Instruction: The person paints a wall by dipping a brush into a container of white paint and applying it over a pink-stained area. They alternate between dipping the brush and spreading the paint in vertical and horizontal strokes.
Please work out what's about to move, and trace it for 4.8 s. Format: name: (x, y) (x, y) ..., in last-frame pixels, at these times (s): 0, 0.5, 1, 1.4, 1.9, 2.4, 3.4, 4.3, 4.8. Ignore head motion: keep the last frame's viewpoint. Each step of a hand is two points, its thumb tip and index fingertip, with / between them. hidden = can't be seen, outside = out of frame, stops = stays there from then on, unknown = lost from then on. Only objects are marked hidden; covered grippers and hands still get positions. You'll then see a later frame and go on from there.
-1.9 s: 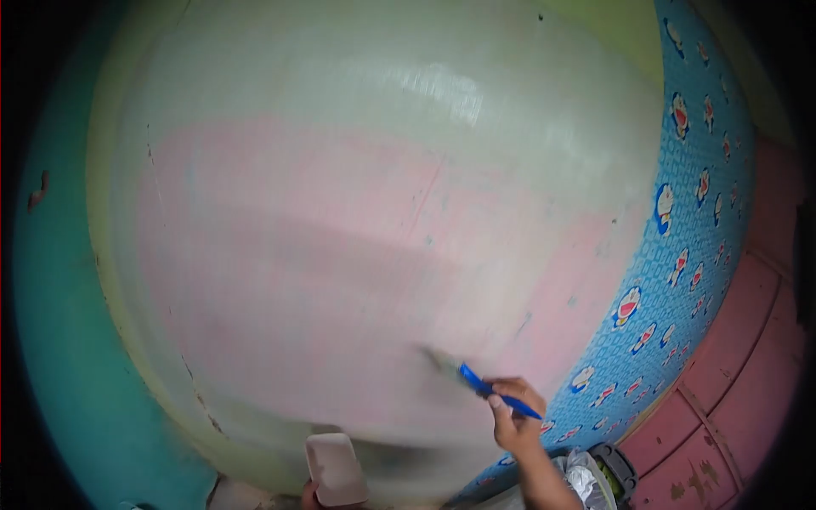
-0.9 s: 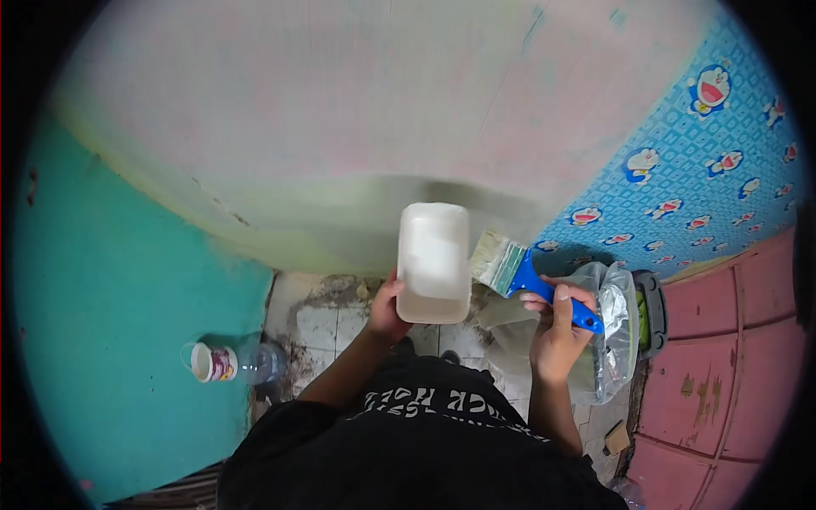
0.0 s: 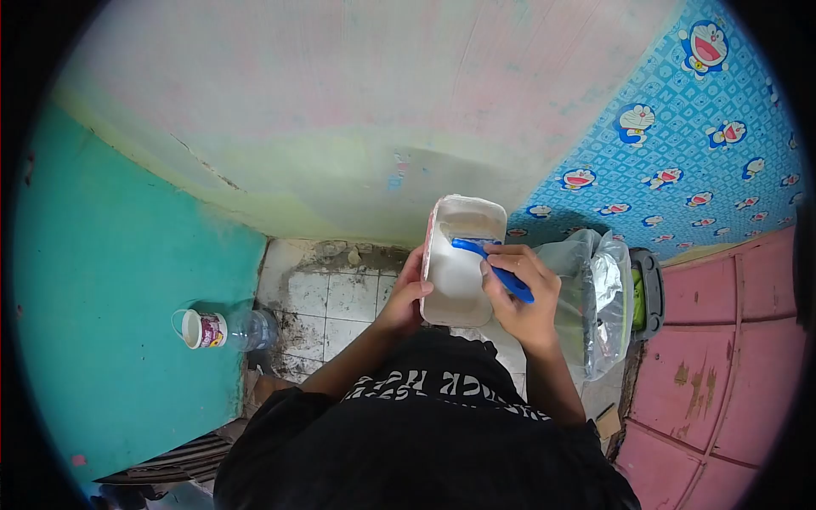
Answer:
blue-handled paintbrush: (488, 256) (486, 254) (483, 256) (510, 224) (474, 235) (489, 212) (625, 102) (598, 135) (716, 35)
rectangular plastic paint container: (463, 261) (466, 262) (465, 257) (452, 230) (436, 221) (421, 196) (454, 190) (438, 199) (440, 204)
left hand: (430, 286)/(439, 243) (438, 288)/(443, 243) (438, 283)/(440, 242) (422, 249)/(433, 219) (405, 241)/(415, 209) (388, 212)/(404, 190) (421, 198)/(441, 190) (407, 208)/(426, 196) (410, 213)/(427, 201)
right hand: (487, 270)/(493, 260) (487, 266)/(492, 255) (487, 276)/(488, 264) (529, 231)/(528, 230) (497, 230)/(496, 227) (516, 216)/(522, 219) (626, 110)/(630, 126) (604, 143)/(605, 158) (724, 46)/(722, 58)

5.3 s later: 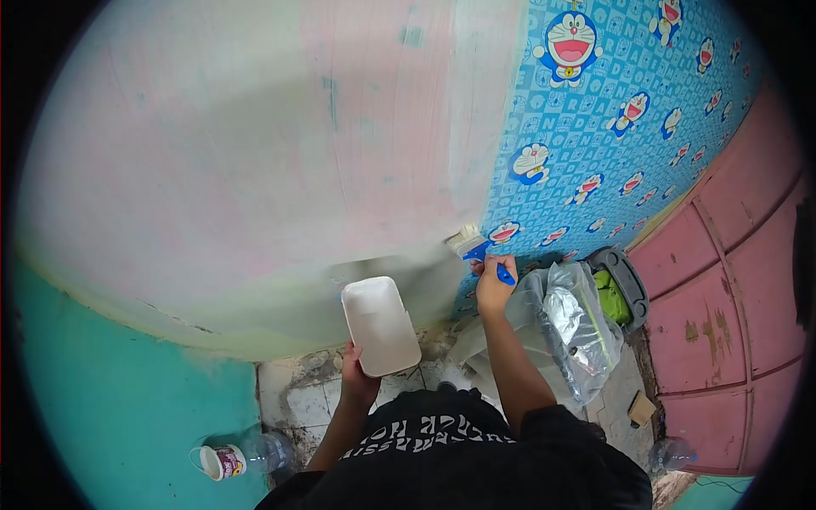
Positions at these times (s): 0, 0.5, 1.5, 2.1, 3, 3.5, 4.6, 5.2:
blue-handled paintbrush: (479, 252) (481, 269) (475, 256) (471, 261) (478, 230) (463, 257) (485, 117) (459, 249)
rectangular plastic paint container: (380, 326) (390, 334) (343, 324) (329, 329) (334, 327) (331, 324) (322, 325) (322, 331)
left hand: (354, 345)/(369, 328) (366, 353)/(377, 336) (317, 342)/(331, 320) (302, 345)/(318, 324) (307, 341)/(324, 323) (304, 337)/(324, 319) (296, 340)/(314, 319) (299, 346)/(316, 325)
right hand: (490, 255)/(490, 260) (494, 267)/(489, 272) (483, 253)/(485, 255) (480, 259)/(483, 260) (487, 227)/(487, 227) (473, 257)/(475, 258) (504, 114)/(504, 117) (474, 238)/(476, 239)

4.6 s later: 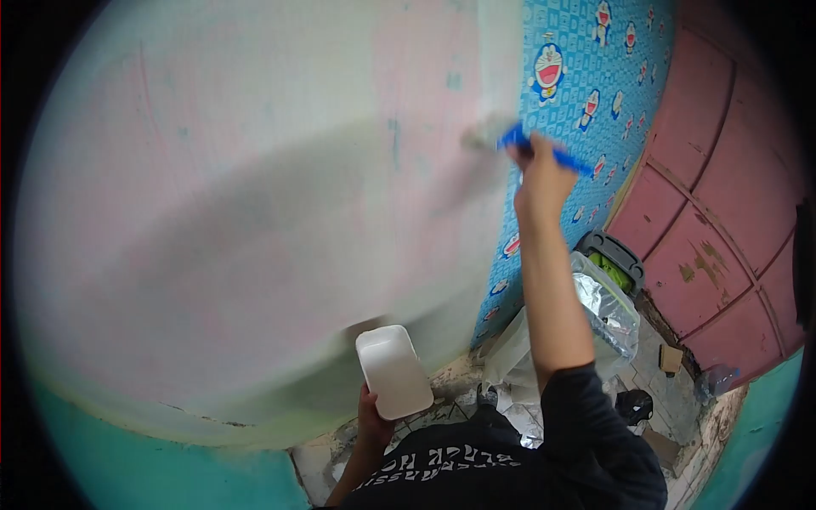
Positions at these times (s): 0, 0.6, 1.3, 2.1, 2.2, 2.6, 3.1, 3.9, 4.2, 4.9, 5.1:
blue-handled paintbrush: (519, 139) (498, 261) (532, 149) outside outside (522, 201) outside outside (530, 88) (539, 169) (508, 247)
rectangular plastic paint container: (394, 372) (395, 379) (391, 378) (392, 374) (390, 376) (394, 378) (393, 372) (466, 349) (472, 351) (453, 371) (455, 372)
left hand: (375, 394)/(381, 371) (378, 400)/(383, 377) (373, 401)/(378, 376) (372, 395)/(379, 373) (371, 396)/(379, 372) (377, 401)/(388, 374) (376, 392)/(382, 372) (454, 374)/(453, 354) (464, 378)/(457, 359) (447, 399)/(446, 379) (448, 400)/(447, 381)
right hand: (534, 134)/(532, 136) (508, 248)/(509, 248) (544, 150)/(543, 153) outside outside (534, 196)/(535, 201) outside outside (545, 114)/(541, 102) (547, 188)/(543, 179) (521, 258)/(514, 254)

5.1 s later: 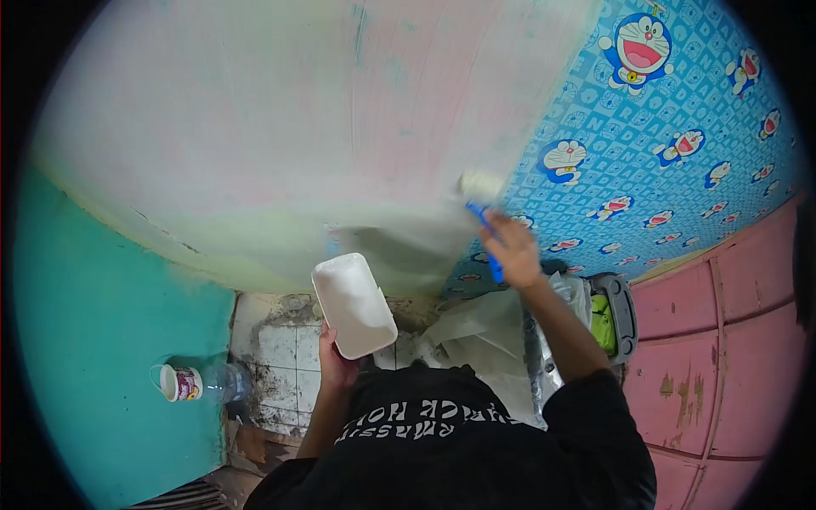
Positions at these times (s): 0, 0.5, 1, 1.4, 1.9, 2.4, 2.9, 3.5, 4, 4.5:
blue-handled paintbrush: (483, 219) (477, 211) (444, 262) (478, 200) (450, 272) (538, 194) (460, 263) (521, 192) (482, 244) hidden
rectangular plastic paint container: (354, 306) (354, 312) (356, 318) (355, 320) (361, 322) (371, 320) (365, 327) (374, 321) (365, 325) (380, 320)
left hand: (327, 327)/(345, 309) (328, 334)/(343, 315) (332, 341)/(342, 319) (331, 343)/(345, 323) (335, 344)/(349, 324) (349, 342)/(355, 322) (341, 349)/(351, 328) (345, 341)/(361, 324) (339, 346)/(353, 328) (358, 341)/(364, 320)
right hand: (491, 241)/(484, 231) (488, 235)/(481, 220) (450, 273)/(443, 266) (486, 221)/(479, 207) (458, 278)/(452, 274) (534, 213)/(534, 209) (468, 275)/(462, 269) (520, 219)/(518, 206) (491, 259)/(482, 252) unknown

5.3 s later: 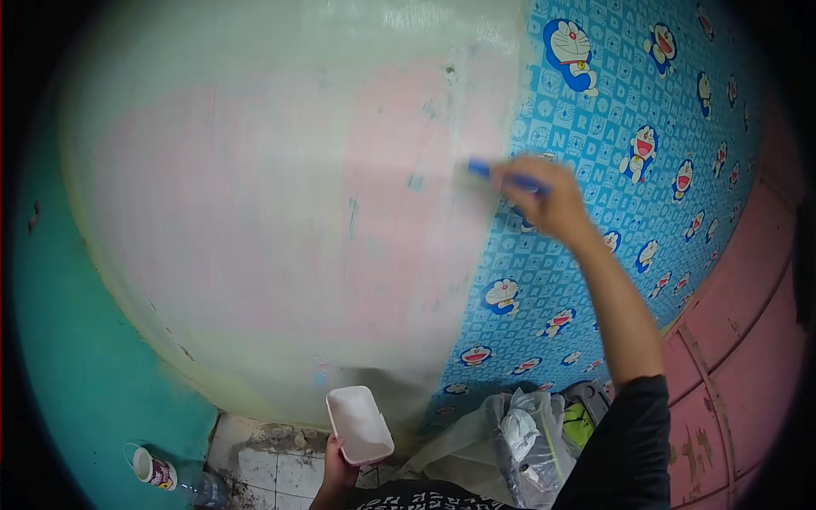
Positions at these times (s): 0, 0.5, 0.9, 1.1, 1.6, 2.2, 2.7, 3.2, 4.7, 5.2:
blue-handled paintbrush: (495, 173) (449, 268) (434, 342) (470, 264) (424, 372) (431, 418) (379, 411) (294, 415) (423, 281) (431, 281)
rectangular plastic paint container: (360, 425) (346, 425) (348, 429) (347, 427) (344, 430) (348, 438) (326, 412) (298, 422) (354, 406) (374, 409)
left hand: (340, 439)/(347, 427) (327, 439)/(334, 427) (325, 443)/(339, 431) (328, 441)/(335, 431) (323, 444)/(338, 434) (329, 450)/(335, 439) (302, 422)/(313, 410) (275, 432)/(289, 414) (326, 414)/(349, 408) (348, 420)/(367, 411)
right hand: (501, 186)/(499, 173) (460, 292)/(448, 284) (446, 353)/(436, 347) (484, 277)/(474, 266) (430, 384)/(420, 377) (441, 413)/(441, 411) (395, 407)/(395, 404) (297, 408)/(301, 412) (433, 294)/(431, 286) (437, 299)/(429, 296)

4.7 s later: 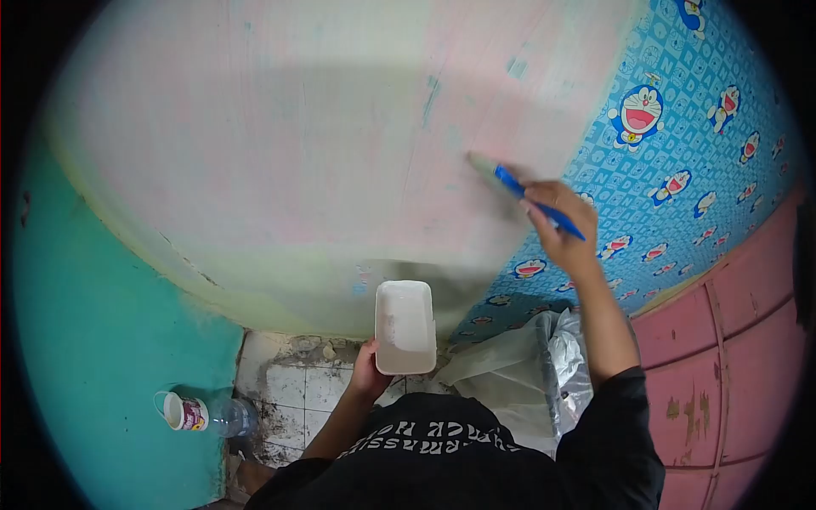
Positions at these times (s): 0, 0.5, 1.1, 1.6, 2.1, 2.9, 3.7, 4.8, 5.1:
blue-handled paintbrush: (518, 189) (529, 189) (624, 21) (600, 28) (500, 212) (491, 200) (485, 227) (537, 97) (598, 33)
rectangular plastic paint container: (405, 328) (425, 329) (437, 332) (431, 338) (434, 338) (435, 339) (427, 346) stops
left hand: (374, 340)/(399, 330) (397, 344)/(417, 331) (413, 348)/(430, 335) (408, 356)/(424, 341) (412, 355)/(426, 342) (414, 355)/(429, 342) (407, 363)/(420, 348) stops
right hand: (528, 206)/(530, 195) (534, 212)/(527, 208) (627, 38)/(626, 24) (604, 29)/(587, 23) (514, 210)/(504, 197) (506, 207)/(496, 198) (497, 242)/(486, 230) (543, 104)/(534, 96) (605, 53)/(600, 32)

